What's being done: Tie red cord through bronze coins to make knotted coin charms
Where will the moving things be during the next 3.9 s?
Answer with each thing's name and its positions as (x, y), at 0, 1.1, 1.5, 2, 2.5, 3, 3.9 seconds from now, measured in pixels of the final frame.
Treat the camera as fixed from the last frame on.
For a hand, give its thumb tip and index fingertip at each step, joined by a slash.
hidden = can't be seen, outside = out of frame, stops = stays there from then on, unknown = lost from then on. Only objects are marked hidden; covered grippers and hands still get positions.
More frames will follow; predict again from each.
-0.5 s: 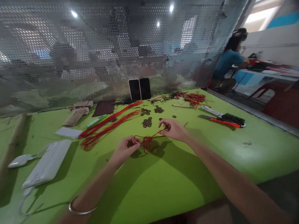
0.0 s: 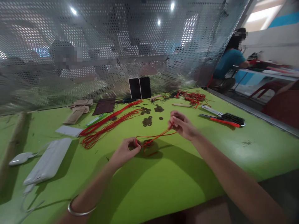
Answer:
bronze coin charm with red cord: (148, 144) (140, 145) (139, 144) (143, 146) (148, 147) (148, 148) (153, 147)
left hand: (142, 147)/(141, 150) (134, 147)/(131, 149) (137, 143)/(138, 143) (141, 149)/(142, 145) (144, 148)/(149, 148) (149, 150)/(153, 146) (150, 151)/(154, 151)
right hand: (171, 120)/(168, 118) (200, 136)/(197, 135) (144, 146)/(143, 144) (144, 143)/(144, 142) (154, 143)/(155, 142) (158, 136)/(153, 132) (156, 141)/(154, 143)

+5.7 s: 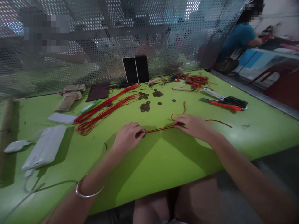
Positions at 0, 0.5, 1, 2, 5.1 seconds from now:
bronze coin charm with red cord: (140, 134) (123, 136) (118, 136) hidden (136, 121)
left hand: (143, 134)/(144, 133) (128, 134)/(124, 136) (122, 133)/(120, 134) (136, 84)/(132, 74) (259, 163)/(270, 166)
right hand: (177, 125)/(175, 125) (206, 117)/(200, 115) (206, 114)/(201, 113) (203, 115)/(198, 116) (217, 102)/(214, 98)

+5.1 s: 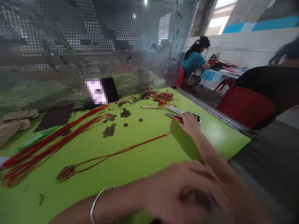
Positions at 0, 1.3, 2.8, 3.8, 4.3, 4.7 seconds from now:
bronze coin charm with red cord: (66, 173) (57, 174) (62, 173) (63, 172) (58, 175) (78, 172)
wooden-handled craft tool: (151, 108) (168, 124) (174, 135) (172, 135) (171, 136) (177, 126)
left hand: (196, 201)/(206, 200) (136, 154)/(145, 151) (76, 169)/(78, 166) (71, 172)/(76, 169) (71, 174)/(76, 169) (89, 167)/(95, 161)
right hand: (179, 120)/(177, 116) (161, 121)/(158, 121) (171, 134)/(169, 135) (169, 134)/(166, 135) (170, 134)/(166, 136) (169, 126)/(165, 122)

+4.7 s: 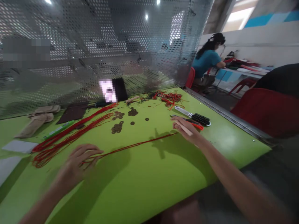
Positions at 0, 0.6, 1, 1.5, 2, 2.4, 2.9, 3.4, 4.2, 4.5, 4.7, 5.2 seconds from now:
bronze coin charm with red cord: (89, 161) (87, 156) (91, 153) (94, 152) (93, 153) (90, 154) (90, 154) (90, 154) (89, 154) (90, 154) (90, 154) (87, 155)
wooden-handled craft tool: (183, 127) (181, 116) (177, 118) (175, 120) (174, 121) (175, 122) (173, 122) (173, 122) (173, 122) (174, 121) (174, 121) (181, 127)
left hand: (98, 158)/(103, 153) (169, 134)/(171, 135) (169, 135)/(170, 135) (169, 134)/(168, 137) (168, 134)/(169, 137) (169, 134)/(168, 137) (168, 134)/(168, 137) (169, 134)/(168, 138) (169, 134)/(168, 138) (169, 134)/(168, 137) (169, 134)/(169, 137) (167, 129)/(168, 130)
right hand: (175, 127)/(171, 122) (174, 126)/(175, 126) (174, 128)/(174, 129) (172, 130)/(174, 131) (172, 131)/(173, 132) (173, 130)/(174, 132) (172, 132)/(174, 133) (172, 131)/(174, 132) (172, 131)/(174, 133) (174, 130)/(175, 131) (174, 129)/(175, 130) (177, 124)/(178, 121)

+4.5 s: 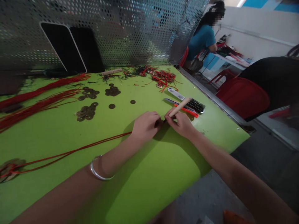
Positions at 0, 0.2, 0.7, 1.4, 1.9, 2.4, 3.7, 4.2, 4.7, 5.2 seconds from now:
bronze coin charm with red cord: (11, 170) (11, 170) (1, 173) outside outside outside (9, 171) (6, 173) (15, 172) (10, 172)
wooden-handled craft tool: (178, 109) (179, 109) (189, 120) (164, 134) stops
orange-handled scissors: (185, 110) (185, 110) (185, 110) (175, 102) (171, 122) (170, 122) (174, 126) (172, 126) (184, 121) (178, 116)
left hand: (159, 123)/(158, 127) (159, 123)/(158, 126) (157, 117)/(158, 118) (154, 110)/(154, 111) (153, 108)/(153, 109) (155, 110)/(155, 111) (157, 111)/(156, 113) (156, 107)/(156, 110) (135, 98)/(135, 101) (157, 109)/(155, 112)
right hand: (166, 118)/(166, 119) (167, 117)/(167, 119) (171, 111)/(172, 107) (176, 107)/(175, 102) (162, 109)/(164, 116) (159, 105)/(164, 118) (163, 115)/(163, 123) (163, 111)/(162, 121) (181, 101)/(177, 111) (166, 111)/(163, 103)

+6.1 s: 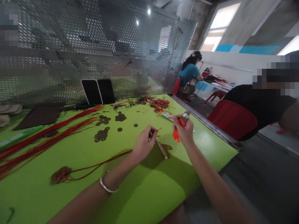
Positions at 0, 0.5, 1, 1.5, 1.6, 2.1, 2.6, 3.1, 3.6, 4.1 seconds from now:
bronze coin charm with red cord: (61, 175) (53, 180) (49, 185) (78, 169) (66, 173) (20, 198) (14, 200) (18, 200) (42, 192) (61, 178)
orange-handled scissors: (180, 125) (160, 112) (173, 131) (173, 131) (173, 131) (173, 131) (173, 131) (173, 131) (173, 131) (169, 135)
left hand: (157, 133)/(157, 135) (161, 136)/(162, 137) (161, 138)/(162, 139) (85, 170)/(95, 159) (67, 180)/(79, 167) (31, 197)/(41, 190) (27, 197)/(37, 189) (32, 196)/(42, 188) (52, 190)/(59, 185) (57, 188)/(63, 183)
right hand: (174, 117)/(174, 119) (158, 117)/(156, 109) (161, 136)/(159, 144) (162, 145)/(163, 146) (157, 151)/(156, 147) (154, 156)/(151, 157) (154, 161)/(150, 158) (159, 156)/(157, 157) (168, 148)/(164, 149) (162, 137)/(156, 134)

